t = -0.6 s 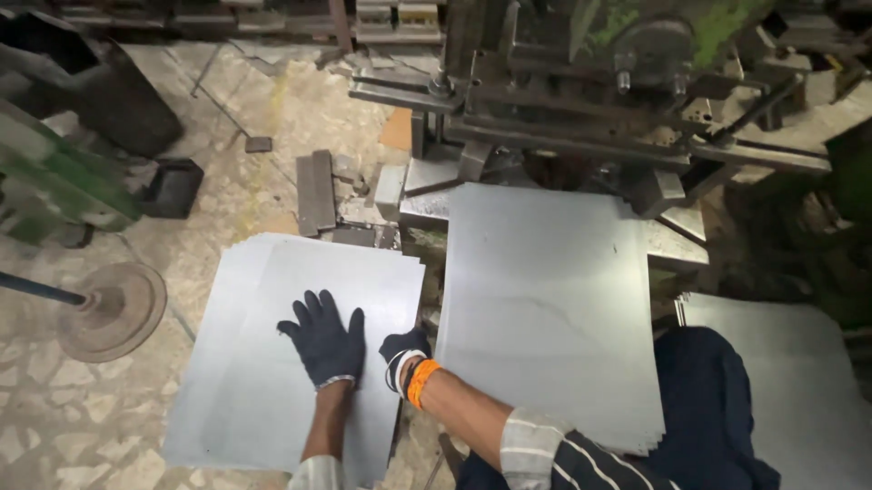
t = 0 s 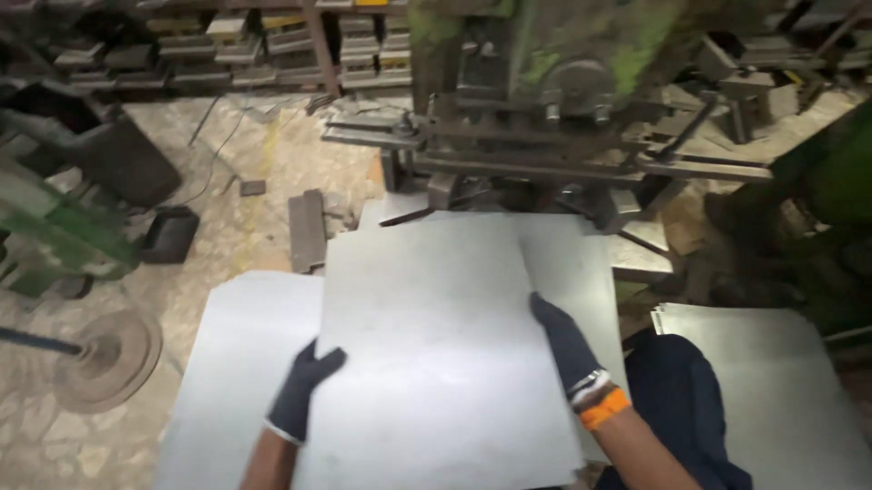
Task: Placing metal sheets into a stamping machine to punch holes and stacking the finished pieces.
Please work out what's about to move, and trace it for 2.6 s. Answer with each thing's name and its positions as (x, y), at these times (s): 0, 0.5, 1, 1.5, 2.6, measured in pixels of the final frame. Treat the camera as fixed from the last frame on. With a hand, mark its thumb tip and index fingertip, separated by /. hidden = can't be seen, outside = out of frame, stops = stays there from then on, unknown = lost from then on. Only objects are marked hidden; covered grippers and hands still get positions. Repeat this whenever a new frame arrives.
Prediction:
grey rectangular metal sheet: (435, 351) (547, 270) (543, 230) (542, 228) (536, 234)
left hand: (339, 357)/(331, 335) (479, 260)/(451, 239) (483, 199)/(450, 204) (479, 201)/(443, 204) (473, 204)/(446, 201)
right hand: (538, 313)/(527, 301) (633, 262)/(639, 248) (624, 201)/(629, 195) (626, 201)/(631, 194) (619, 208)/(631, 193)

